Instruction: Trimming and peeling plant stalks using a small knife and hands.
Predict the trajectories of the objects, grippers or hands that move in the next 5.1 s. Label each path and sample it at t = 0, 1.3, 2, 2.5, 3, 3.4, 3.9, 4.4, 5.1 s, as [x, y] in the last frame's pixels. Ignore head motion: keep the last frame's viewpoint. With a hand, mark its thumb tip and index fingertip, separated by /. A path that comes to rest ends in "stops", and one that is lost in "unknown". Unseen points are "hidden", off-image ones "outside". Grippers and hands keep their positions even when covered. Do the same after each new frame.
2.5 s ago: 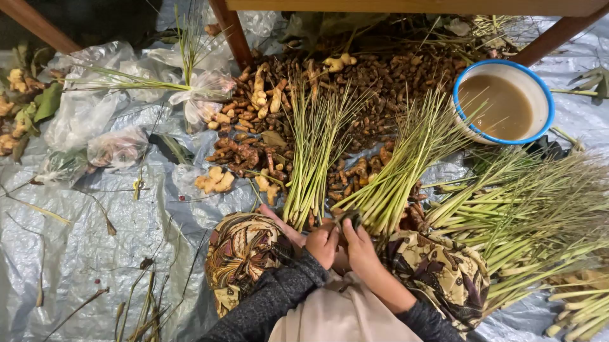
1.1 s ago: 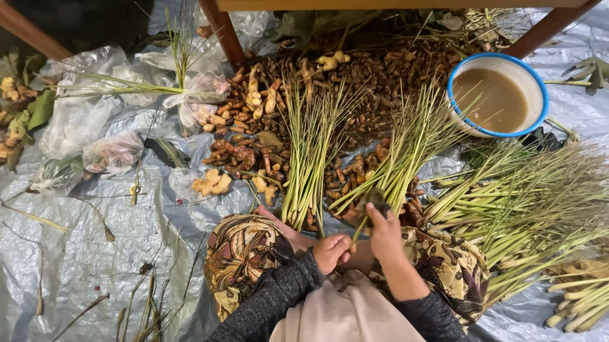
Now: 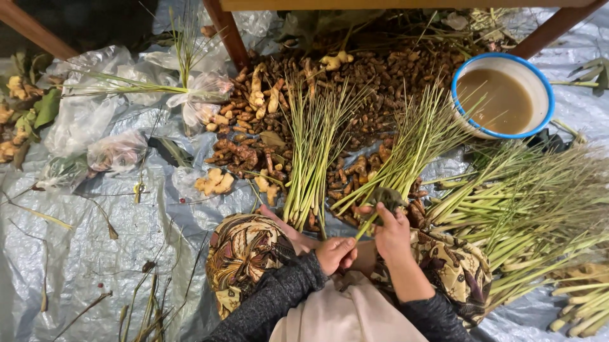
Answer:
dark green scrubbing pad: [388, 200] [387, 200] [351, 221] [380, 208] [353, 235] [388, 203] [415, 181] [407, 173] [427, 177]
lemongrass stalk: [405, 181] [390, 186] [376, 168] [393, 184] [383, 185] [398, 181] hidden hidden hidden
bunch of lemongrass stalks: [407, 163] [407, 163] [407, 163] [407, 163] [407, 163] [407, 163] [401, 166] [409, 146] [400, 165]
left hand: [353, 235]/[355, 255] [351, 252]/[345, 266] [344, 235]/[339, 244] [354, 252]/[347, 259] [341, 242]/[337, 248] [360, 245]/[357, 261] [357, 195]/[349, 182] [387, 204]/[381, 188] [330, 188]/[323, 192]
right hand: [380, 205]/[380, 205] [382, 201]/[391, 186] [341, 224]/[349, 214] [382, 204]/[376, 205] [340, 233]/[343, 248] [383, 203]/[388, 206] [397, 180]/[416, 176] [387, 175]/[408, 169] [424, 172]/[424, 171]

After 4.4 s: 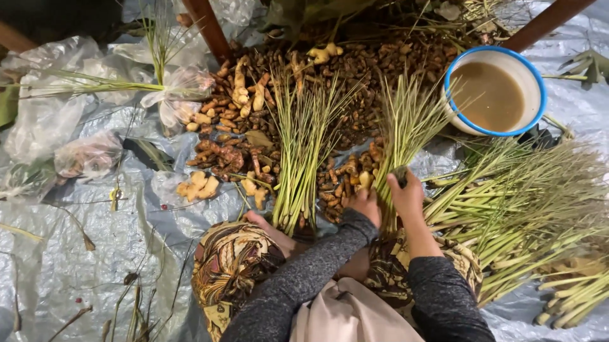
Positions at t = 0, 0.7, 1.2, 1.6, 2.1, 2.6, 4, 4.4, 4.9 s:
dark green scrubbing pad: [401, 176] [421, 179] [409, 200] [354, 222] [355, 224] [379, 214] [399, 216] [353, 240] [392, 220]
lemongrass stalk: hidden hidden hidden [308, 144] [321, 131] [395, 183] [410, 205] [384, 161] [404, 206]
bunch of lemongrass stalks: [403, 150] [395, 174] stops
left hand: [380, 205]/[373, 189] [321, 191]/[314, 194] [306, 196]/[299, 201] [302, 190]/[299, 195] [295, 196]/[293, 200] [351, 242]/[348, 255] [351, 266]/[343, 281] [339, 236]/[337, 261] [345, 268]/[340, 290]
right hand: [380, 178]/[401, 171] [418, 175]/[418, 173] [423, 193]/[412, 194] [368, 209]/[353, 210] [365, 211]/[353, 211] [376, 206]/[375, 205] [403, 201]/[399, 203] [342, 237]/[340, 238] [392, 214]/[387, 210]

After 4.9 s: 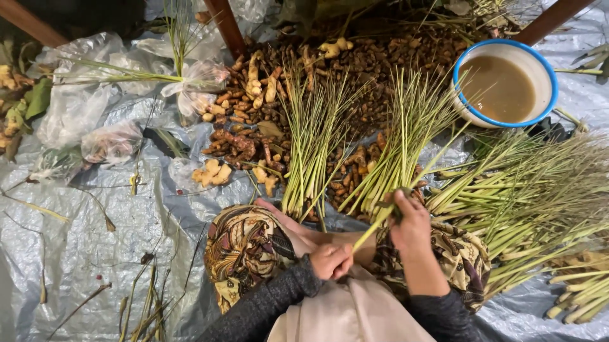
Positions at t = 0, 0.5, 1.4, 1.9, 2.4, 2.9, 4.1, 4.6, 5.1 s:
dark green scrubbing pad: [397, 201] [372, 207] [411, 198] [365, 225] [406, 203] [360, 220] [356, 223] [408, 197] [366, 230]
lemongrass stalk: [409, 188] [407, 177] [425, 186] [414, 151] [416, 189] [403, 140] [397, 137] [412, 190] [393, 162]
left hand: [350, 248]/[346, 269] [351, 233]/[353, 253] [352, 245]/[349, 258] [351, 227]/[355, 242] [351, 244]/[347, 266] [353, 226]/[354, 249] [349, 231]/[353, 252] [351, 258]/[347, 281] [351, 248]/[350, 266]
right hand: [397, 194]/[392, 192] [368, 209]/[359, 210] [414, 188]/[408, 191] [352, 222]/[354, 221] [406, 190]/[407, 193] [354, 222]/[344, 222] [348, 227]/[343, 231] [409, 187]/[405, 184] [358, 235]/[351, 240]

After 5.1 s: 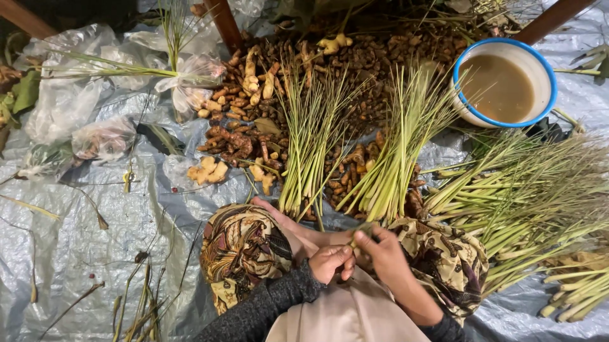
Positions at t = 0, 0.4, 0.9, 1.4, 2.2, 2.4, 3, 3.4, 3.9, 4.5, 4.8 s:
dark green scrubbing pad: [365, 231] [401, 188] [408, 181] [413, 178] [397, 184] [407, 179] [367, 205] [410, 198] [355, 230] [410, 198] [360, 218]
lemongrass stalk: [393, 161] [406, 166] hidden hidden hidden hidden hidden hidden hidden hidden hidden
lemongrass stalk: hidden hidden hidden [336, 142] [407, 170] [412, 176] [402, 169] [415, 197] [395, 176] [412, 200] [395, 174]
left hand: [349, 247]/[349, 267] [348, 235]/[354, 254] [318, 195]/[309, 198] [327, 194]/[322, 191] [364, 226]/[363, 239] [355, 233]/[351, 242] [351, 224]/[349, 243] [355, 261]/[360, 270] [360, 251]/[340, 248] [361, 267]/[347, 267] [357, 239]/[355, 250]
right hand: [357, 236]/[350, 240] [395, 187]/[389, 193] [393, 189]/[413, 197] [421, 171]/[416, 171] [396, 173]/[392, 179] [409, 168]/[406, 172] [367, 200]/[352, 209] [420, 182]/[402, 189] [348, 230]/[335, 228] [415, 183]/[405, 185] [356, 218]/[346, 225]

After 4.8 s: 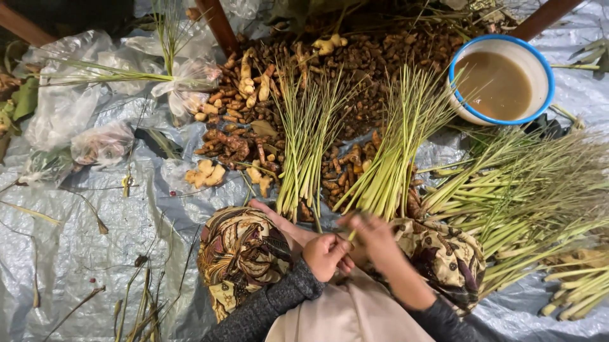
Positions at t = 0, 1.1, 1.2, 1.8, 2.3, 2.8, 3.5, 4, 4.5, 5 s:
dark green scrubbing pad: [356, 220] [397, 198] [367, 204] [375, 207] [397, 193] [348, 223] [354, 211] [346, 229] [348, 228] [356, 224]
lemongrass stalk: [390, 176] [401, 194] [394, 182] [395, 183] [397, 189] [388, 170] [386, 167] [351, 155] [356, 147] [338, 141]
left hand: [353, 241]/[351, 253] [340, 238]/[346, 259] [342, 230]/[349, 254] [342, 226]/[339, 250] [344, 236]/[344, 249] [340, 221]/[339, 246] [335, 224]/[334, 247] [342, 209]/[342, 211] [353, 203]/[357, 213] [330, 197]/[336, 209]
right hand: [352, 220]/[342, 227] [404, 184]/[388, 187] [373, 196]/[360, 209] [378, 196]/[367, 206] [395, 182]/[386, 185] [339, 210]/[338, 219] [349, 210]/[347, 215] [341, 226]/[344, 246] [339, 233]/[340, 242] [366, 212]/[360, 215]

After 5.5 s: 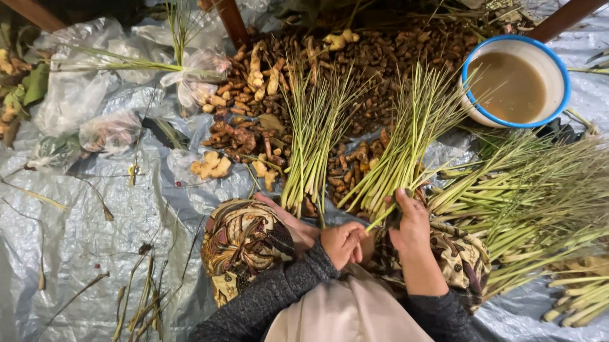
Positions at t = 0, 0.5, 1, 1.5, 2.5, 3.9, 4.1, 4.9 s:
dark green scrubbing pad: [396, 208] [363, 221] [410, 198] [358, 221] [393, 200] [382, 185] [345, 197] [385, 193]
lemongrass stalk: [422, 181] [402, 165] [419, 186] [399, 165] [404, 178] hidden hidden hidden
forked lemongrass stalk: hidden hidden hidden hidden hidden [342, 117] [357, 134] [381, 183]
left hand: [365, 228]/[368, 232] [359, 224]/[356, 248] [364, 241]/[363, 246] [346, 222]/[354, 238] [361, 234]/[361, 258] [337, 187]/[336, 188] [338, 215]/[337, 205] [335, 248]/[340, 253]
right hand: [399, 188]/[397, 207] [350, 213]/[353, 231] [408, 185]/[404, 187] [352, 216]/[352, 237] [388, 197]/[380, 202] [392, 189]/[386, 184] [343, 201]/[345, 192] [386, 188]/[378, 188]

